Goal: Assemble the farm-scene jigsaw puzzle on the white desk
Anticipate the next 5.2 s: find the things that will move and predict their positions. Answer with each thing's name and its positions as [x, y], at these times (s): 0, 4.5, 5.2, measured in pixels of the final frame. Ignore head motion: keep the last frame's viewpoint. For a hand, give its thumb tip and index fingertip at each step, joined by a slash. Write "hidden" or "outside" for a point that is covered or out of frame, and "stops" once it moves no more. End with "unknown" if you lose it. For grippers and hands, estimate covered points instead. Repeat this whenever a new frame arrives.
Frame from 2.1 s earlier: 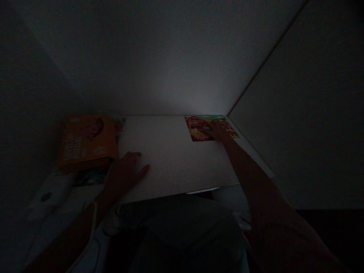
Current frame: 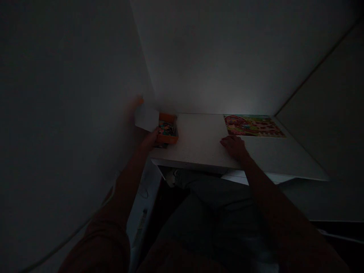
orange puzzle box: [166, 129] [181, 118] [181, 118]
left hand: [159, 126]/[162, 131] [187, 110]/[187, 114] [184, 106]/[183, 106]
right hand: [222, 141]/[221, 141] [217, 128]/[217, 128] [215, 131]/[216, 132]

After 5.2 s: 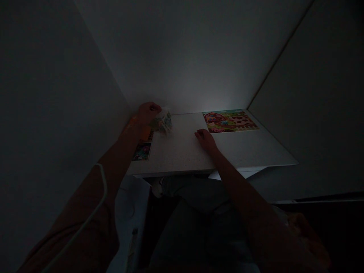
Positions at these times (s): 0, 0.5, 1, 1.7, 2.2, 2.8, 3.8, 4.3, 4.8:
clear plastic bag: [163, 120] [160, 123] [157, 121] [196, 131] [189, 136] stops
bunch of loose puzzle pieces: [163, 124] [163, 128] [169, 133] [171, 134] [165, 134] stops
red and yellow puzzle section: hidden hidden hidden hidden hidden [215, 131] [200, 136] [192, 139] [192, 139]
left hand: [158, 110]/[158, 110] [158, 106]/[155, 107] [155, 101]/[151, 101] [169, 119]/[169, 123] [185, 147]/[178, 132] [186, 145]/[176, 135] [192, 148]/[182, 134] [192, 149]/[182, 134] [191, 146]/[182, 134]
right hand: [195, 132]/[196, 133] [195, 131]/[196, 133] [195, 131]/[196, 133] [202, 128]/[198, 129] [202, 129]/[205, 126] [215, 138]/[216, 136] [238, 116]/[237, 119] [205, 121]/[205, 124] [224, 135]/[228, 128]

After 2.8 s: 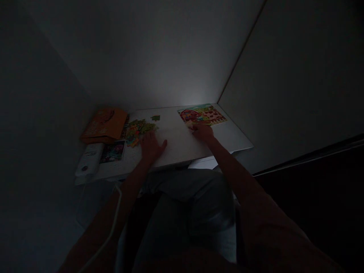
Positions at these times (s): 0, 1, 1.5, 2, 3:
red and yellow puzzle section: [191, 124] [178, 130] [169, 134] stops
left hand: [164, 140]/[153, 131] [171, 143]/[159, 129] stops
right hand: [191, 131]/[192, 129] [210, 110]/[209, 113] [181, 115]/[181, 118] [199, 128]/[202, 122] [211, 120]/[208, 120]

